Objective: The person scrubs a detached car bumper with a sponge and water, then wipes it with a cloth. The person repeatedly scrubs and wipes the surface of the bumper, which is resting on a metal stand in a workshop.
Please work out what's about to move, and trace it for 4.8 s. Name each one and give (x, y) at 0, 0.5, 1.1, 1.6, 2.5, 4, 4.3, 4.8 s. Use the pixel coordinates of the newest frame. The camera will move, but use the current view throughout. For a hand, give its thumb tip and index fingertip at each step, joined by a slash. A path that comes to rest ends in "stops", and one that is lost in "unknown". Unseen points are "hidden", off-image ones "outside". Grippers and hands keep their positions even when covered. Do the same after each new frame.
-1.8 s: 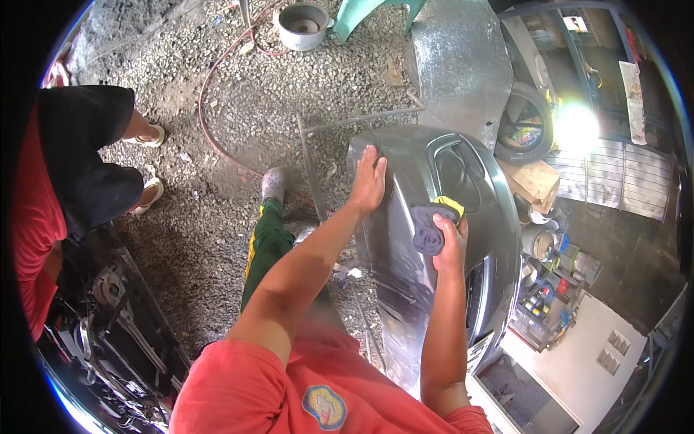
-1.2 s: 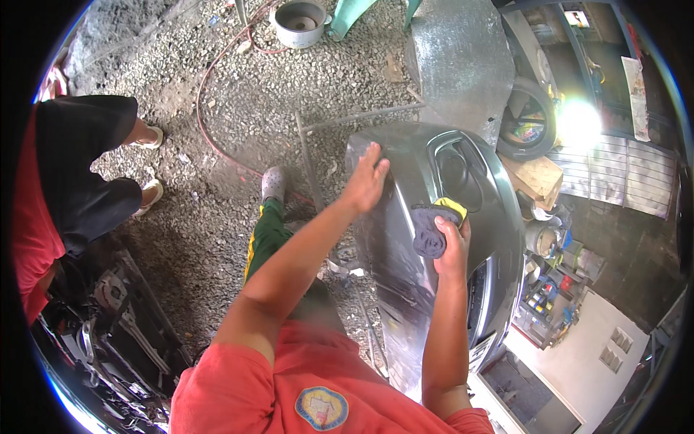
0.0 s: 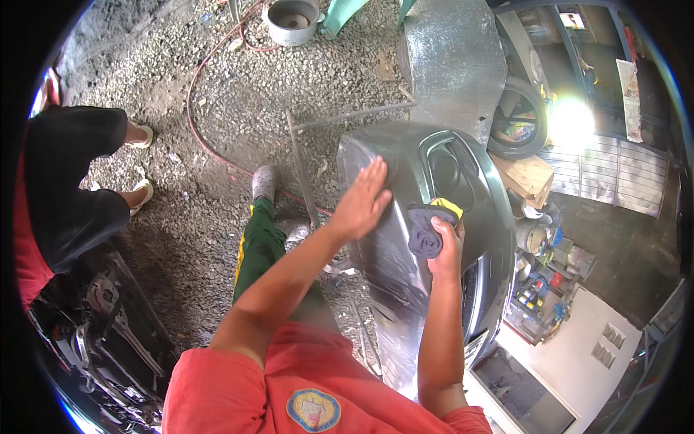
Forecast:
yellow and grey cloth: (430, 226) (418, 236) (420, 232) (422, 234) (424, 233) (417, 219) (414, 205) (277, 116)
dark sanding sponge: hidden hidden hidden hidden hidden (337, 238) (260, 206) (228, 49)
left hand: (388, 194)/(383, 163) (395, 201)/(387, 169) (392, 196)/(386, 163) (398, 201)/(389, 168) (387, 228)/(389, 190) (332, 257)/(336, 224) (251, 195)/(255, 184) (206, 32)/(230, 55)
right hand: (435, 219)/(439, 203) (421, 229)/(425, 214) (425, 227)/(429, 211) (428, 227)/(431, 209) (430, 225)/(434, 208) (422, 212)/(422, 197) (419, 202)/(420, 187) (276, 103)/(291, 103)

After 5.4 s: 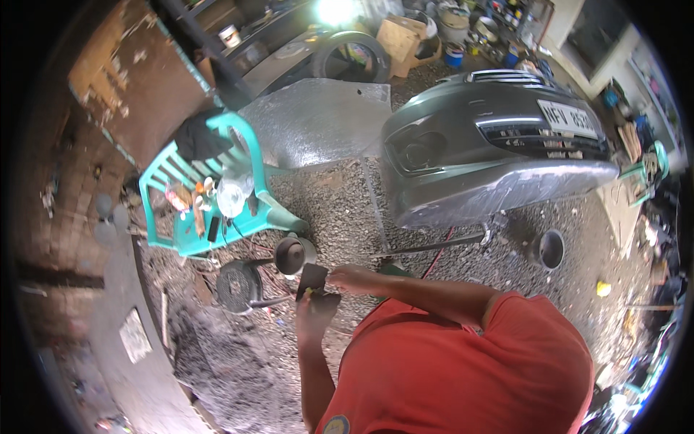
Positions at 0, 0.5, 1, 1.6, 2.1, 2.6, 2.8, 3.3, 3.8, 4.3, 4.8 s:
yellow and grey cloth: (322, 301) (386, 239) (453, 177) (464, 169) (510, 173) (515, 169) stops
dark sanding sponge: (311, 279) (394, 206) (476, 255) (435, 203) (436, 201) (423, 204) (456, 192) (448, 194) (425, 202) (445, 201) (447, 201)
left hand: (309, 297)/(318, 286) (384, 234)/(390, 205) (455, 169)/(470, 172) (441, 193)/(449, 204) (521, 188)/(526, 192) (531, 184)/(535, 187) stops
right hand: (324, 282)/(332, 287) (400, 199)/(390, 207) (488, 250)/(480, 245) (430, 198)/(436, 211) (430, 196)/(436, 204) (427, 196)/(431, 204) (446, 190)/(451, 197) (441, 192)/(446, 198) (425, 195)/(431, 204) (438, 196)/(445, 203) (440, 196)/(448, 202)

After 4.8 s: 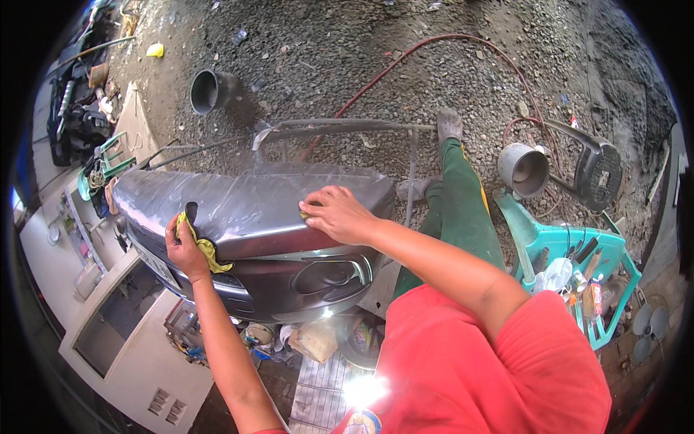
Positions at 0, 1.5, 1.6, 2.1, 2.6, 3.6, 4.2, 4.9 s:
dark sanding sponge: (306, 213) (314, 231) (278, 241) (382, 202) (359, 216) (359, 217) (359, 215) (348, 225)
right hand: (314, 225)/(306, 209) (318, 240)/(315, 215) (291, 247)/(284, 219) (385, 217)/(381, 190) (376, 224)/(348, 210) (367, 229)/(359, 210) (361, 227)/(354, 209) (363, 232)/(353, 212)

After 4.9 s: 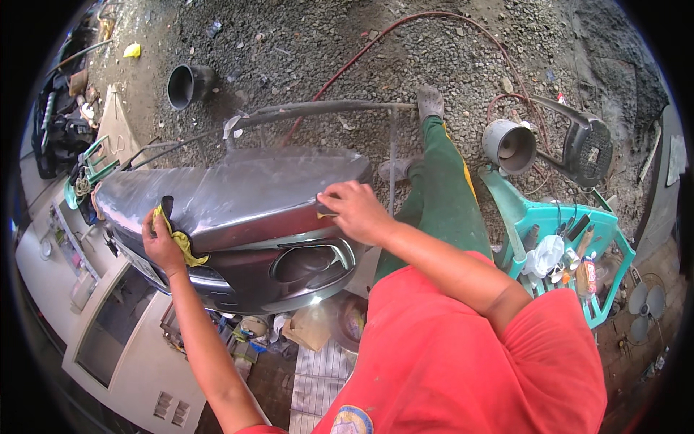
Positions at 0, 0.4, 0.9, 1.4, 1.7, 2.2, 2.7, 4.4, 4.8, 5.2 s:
yellow and grey cloth: (179, 235) (178, 236) (178, 235) (178, 235) (177, 235) (183, 229) hidden (299, 230) (204, 244) (205, 232)
dark sanding sponge: (324, 208) (301, 221) (300, 209) (342, 195) (361, 185) (383, 164) (523, 90) (442, 6) (236, 192) (244, 201)
left hand: (157, 216)/(156, 210) (157, 215)/(156, 210) (158, 215)/(156, 209) (158, 214)/(155, 209) (157, 215)/(156, 209) (163, 212)/(159, 206) (269, 198)/(270, 198) (315, 226)/(276, 219) (210, 265)/(185, 261) (211, 231)/(200, 246)
right hand: (340, 214)/(328, 195) (318, 220)/(302, 201) (314, 219)/(288, 206) (358, 205)/(327, 198) (379, 195)/(348, 186) (398, 178)/(390, 147) (530, 103)/(526, 74) (431, 11)/(438, 12) (231, 205)/(242, 183) (235, 212)/(247, 193)

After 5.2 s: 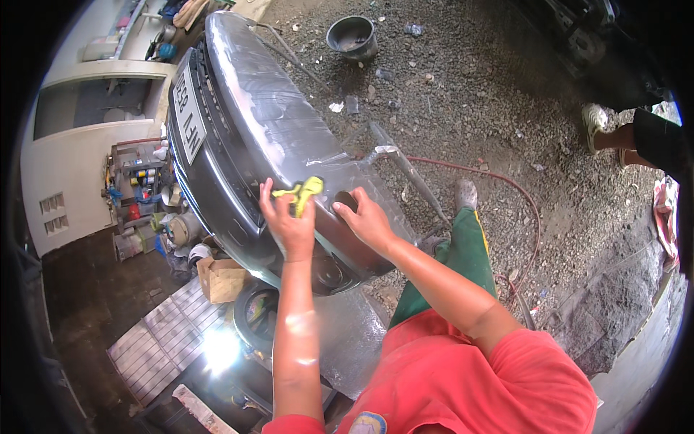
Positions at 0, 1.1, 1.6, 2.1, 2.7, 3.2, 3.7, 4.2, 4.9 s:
yellow and grey cloth: (304, 192) (278, 126) (279, 126) (274, 125) (278, 123) (308, 148) (374, 214) hidden hidden
dark sanding sponge: (345, 202) (326, 196) (330, 199) (331, 200) (315, 187) (509, 227) (547, 294) (572, 213) (601, 211)
left hand: (307, 196)/(290, 197) (274, 127)/(268, 117) (275, 128)/(269, 116) (272, 126)/(262, 115) (274, 127)/(266, 115) (305, 150)/(305, 140) (374, 221)/(378, 219) (307, 190)/(300, 214) (349, 224)/(328, 241)
right hand: (334, 203)/(349, 197) (316, 205)/(334, 192) (317, 204)/(335, 190) (317, 207)/(334, 191) (306, 201)/(322, 179) (499, 232)/(515, 221) (542, 296)/(555, 291) (571, 218)/(577, 212) (600, 212)/(602, 208)

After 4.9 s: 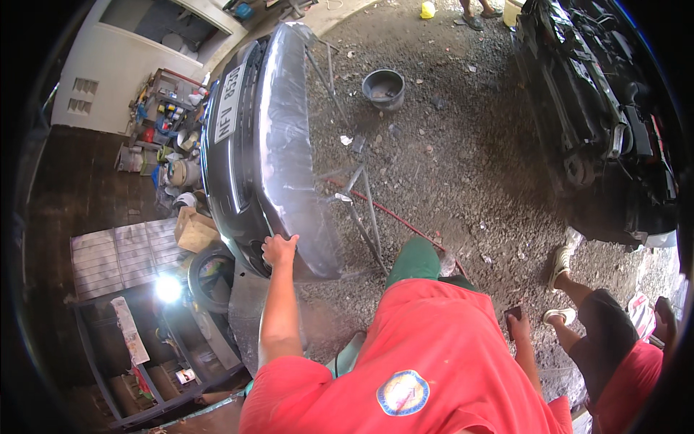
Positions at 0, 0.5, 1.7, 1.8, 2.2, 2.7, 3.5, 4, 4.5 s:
yellow and grey cloth: hidden hidden (272, 168) (270, 160) (278, 82) (327, 29) hidden hidden (344, 71)
dark sanding sponge: (513, 316) (520, 292) (513, 178) (506, 170) (466, 105) (439, 66) (392, 107) (394, 85) (354, 62)
left hand: (297, 236)/(279, 240) (285, 219)/(271, 232) (271, 175)/(261, 164) (272, 167)/(264, 155) (275, 87)/(270, 78) (325, 33)/(323, 28) (398, 120)/(394, 121) (378, 89)/(376, 95) (346, 66)/(349, 71)
right hand: (511, 315)/(517, 314) (516, 293)/(521, 293) (509, 183)/(511, 184) (506, 170)/(508, 170) (465, 104)/(467, 106) (438, 64)/(438, 65) (393, 105)/(398, 106) (396, 83)/(396, 85) (350, 57)/(351, 61)

